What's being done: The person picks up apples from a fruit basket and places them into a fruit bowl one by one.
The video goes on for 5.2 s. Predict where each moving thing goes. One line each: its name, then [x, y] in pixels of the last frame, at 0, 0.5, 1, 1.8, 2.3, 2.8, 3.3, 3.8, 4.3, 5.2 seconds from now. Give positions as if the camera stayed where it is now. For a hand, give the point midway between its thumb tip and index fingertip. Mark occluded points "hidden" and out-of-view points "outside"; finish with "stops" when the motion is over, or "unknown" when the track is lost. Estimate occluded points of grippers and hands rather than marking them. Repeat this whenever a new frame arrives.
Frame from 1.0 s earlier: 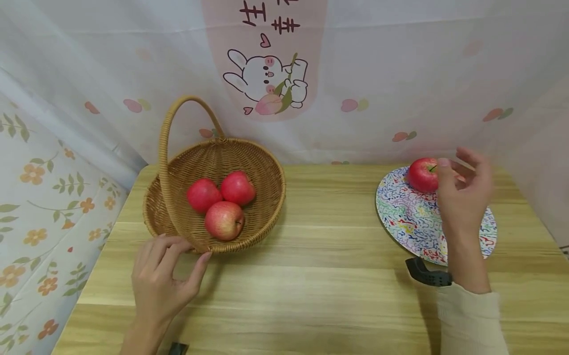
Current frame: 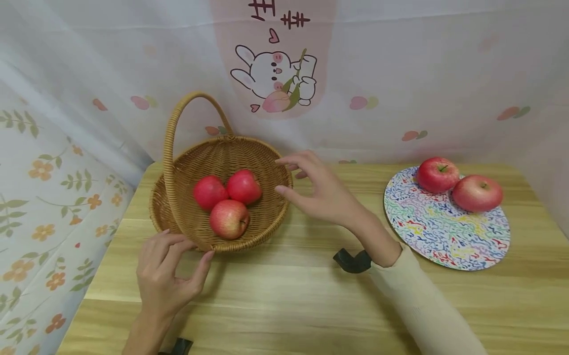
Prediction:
red apple: [244, 187] [244, 187] [244, 187] [244, 187] [241, 190] [239, 179] [246, 168] [274, 171] [339, 181] [415, 183]
right hand: [278, 177] [261, 177] [240, 175] [236, 185] [243, 191] [240, 182] [243, 171] [275, 172] [338, 176] [416, 178]

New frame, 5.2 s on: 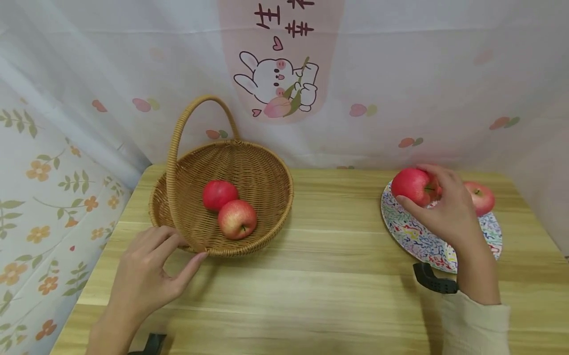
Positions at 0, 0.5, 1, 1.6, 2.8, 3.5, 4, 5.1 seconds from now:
red apple: [413, 188] [424, 196] [433, 201] [432, 204] [435, 206] [436, 206] [436, 207] [441, 207]
right hand: [413, 184] [423, 190] [434, 197] [432, 201] [434, 205] [436, 207] [436, 208] [421, 189]

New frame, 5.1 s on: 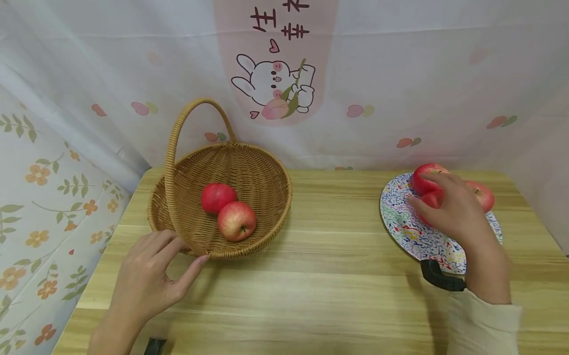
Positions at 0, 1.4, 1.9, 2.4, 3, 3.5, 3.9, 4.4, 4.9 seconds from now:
right hand: [419, 189] [378, 190] [368, 190] [365, 190] [349, 187] [309, 167] [254, 164] [228, 174] [221, 179]

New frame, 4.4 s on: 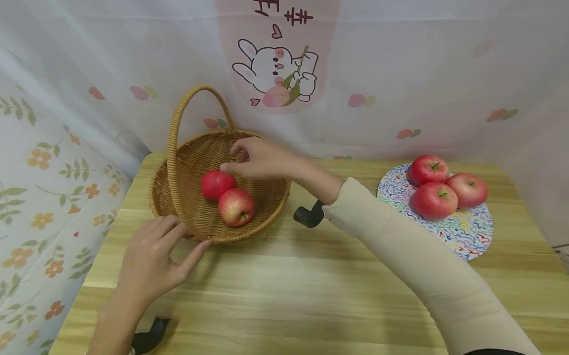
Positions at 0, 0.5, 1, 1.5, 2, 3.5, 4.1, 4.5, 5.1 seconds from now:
red apple: [218, 185] [218, 185] [218, 185] [218, 185] [215, 184] [234, 160] [290, 151] [332, 164] [369, 168]
right hand: [228, 163] [221, 168] [216, 177] [211, 180] [215, 186] [235, 160] [289, 147] [334, 160] [373, 162]

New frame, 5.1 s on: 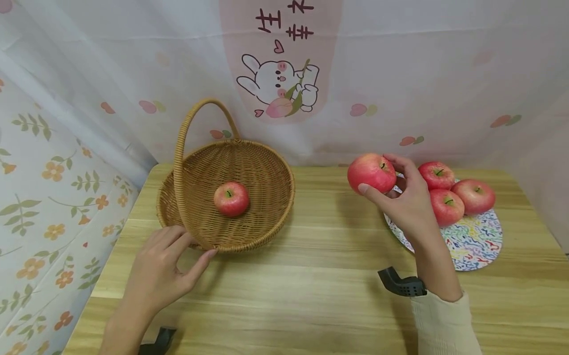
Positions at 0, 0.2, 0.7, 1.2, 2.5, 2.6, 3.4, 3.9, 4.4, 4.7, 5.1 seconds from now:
red apple: [372, 176] [374, 176] [385, 174] [398, 176] [406, 184] [406, 184] [403, 190] stops
right hand: [376, 170] [378, 171] [389, 170] [404, 170] [408, 178] [408, 179] [406, 185] [406, 185] [407, 177] [403, 175] [398, 174]

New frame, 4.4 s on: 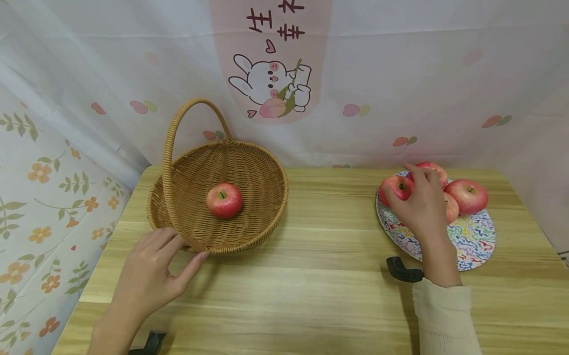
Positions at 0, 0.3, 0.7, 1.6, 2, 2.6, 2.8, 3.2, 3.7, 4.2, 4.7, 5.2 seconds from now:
right hand: [400, 177] [396, 175] [391, 175] [376, 174] [359, 175] [335, 179] [322, 177] [277, 174] [239, 176] [216, 179] [208, 184] [204, 186]

